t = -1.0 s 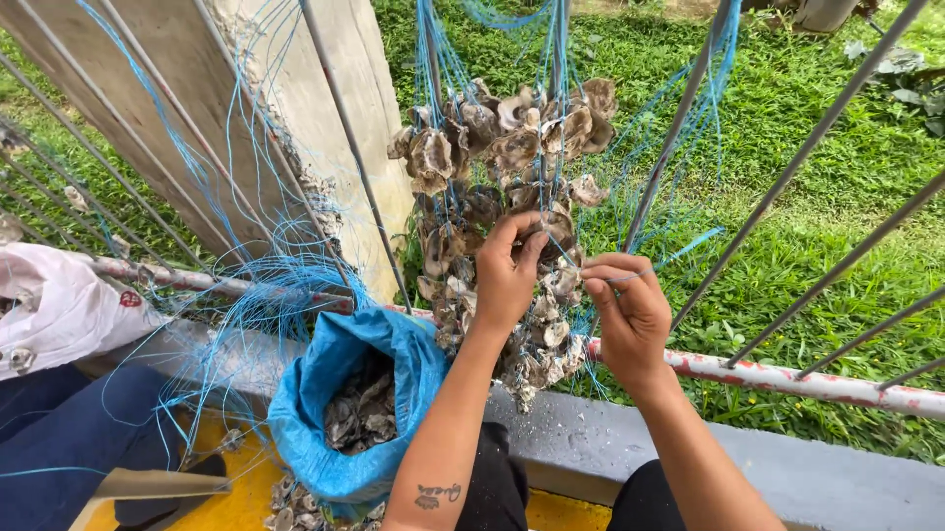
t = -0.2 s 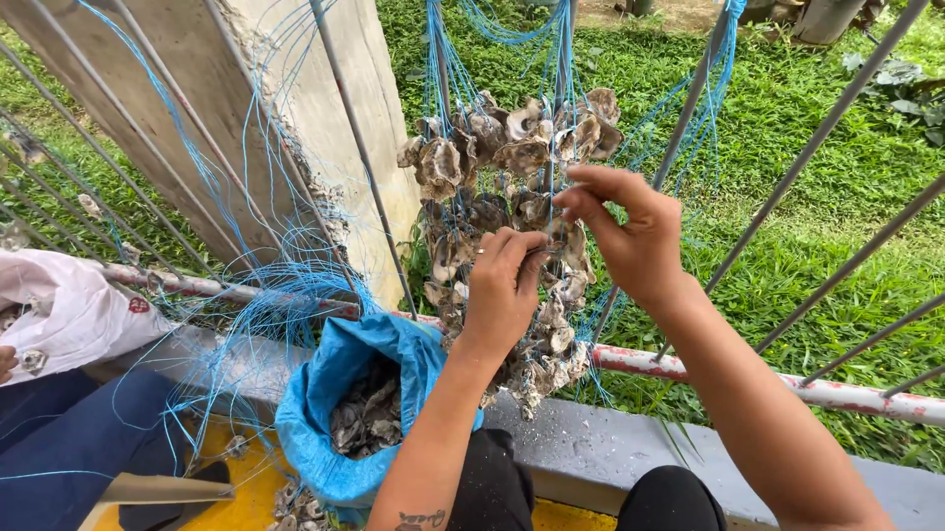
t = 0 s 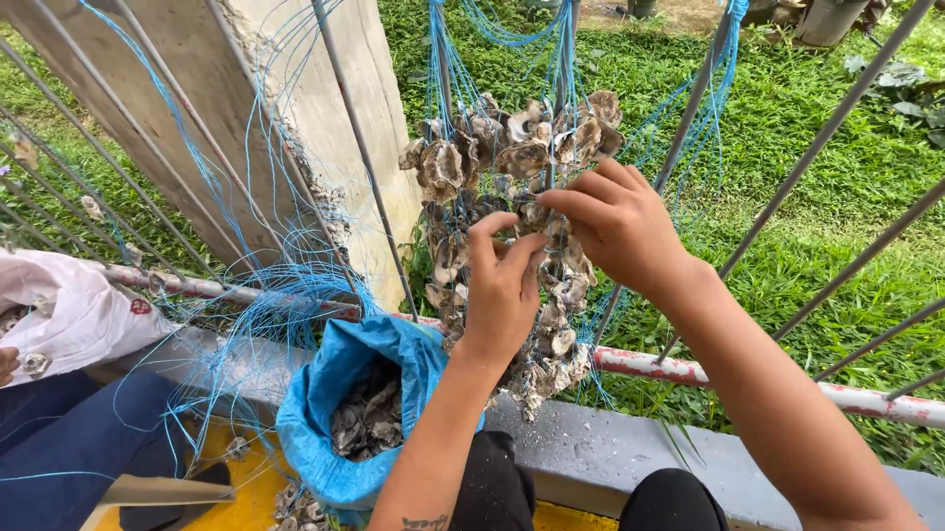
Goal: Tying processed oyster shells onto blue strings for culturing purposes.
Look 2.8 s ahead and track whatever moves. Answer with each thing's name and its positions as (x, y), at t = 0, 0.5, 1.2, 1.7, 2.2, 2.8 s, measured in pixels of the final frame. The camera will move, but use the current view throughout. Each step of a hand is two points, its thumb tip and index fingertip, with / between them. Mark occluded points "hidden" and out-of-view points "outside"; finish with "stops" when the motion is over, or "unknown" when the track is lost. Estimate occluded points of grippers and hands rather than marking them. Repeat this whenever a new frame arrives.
blue string: (540, 224) (549, 231) (539, 238) (542, 241) (543, 256) (542, 252)
oyster shell: (537, 236) (551, 259) (552, 273) (525, 260) (540, 253) (549, 257)
right hand: (570, 216)/(546, 200) (564, 226)/(557, 212) (544, 240)/(542, 244) (555, 274)/(554, 269) (576, 355)/(567, 331) (575, 417)/(566, 402)

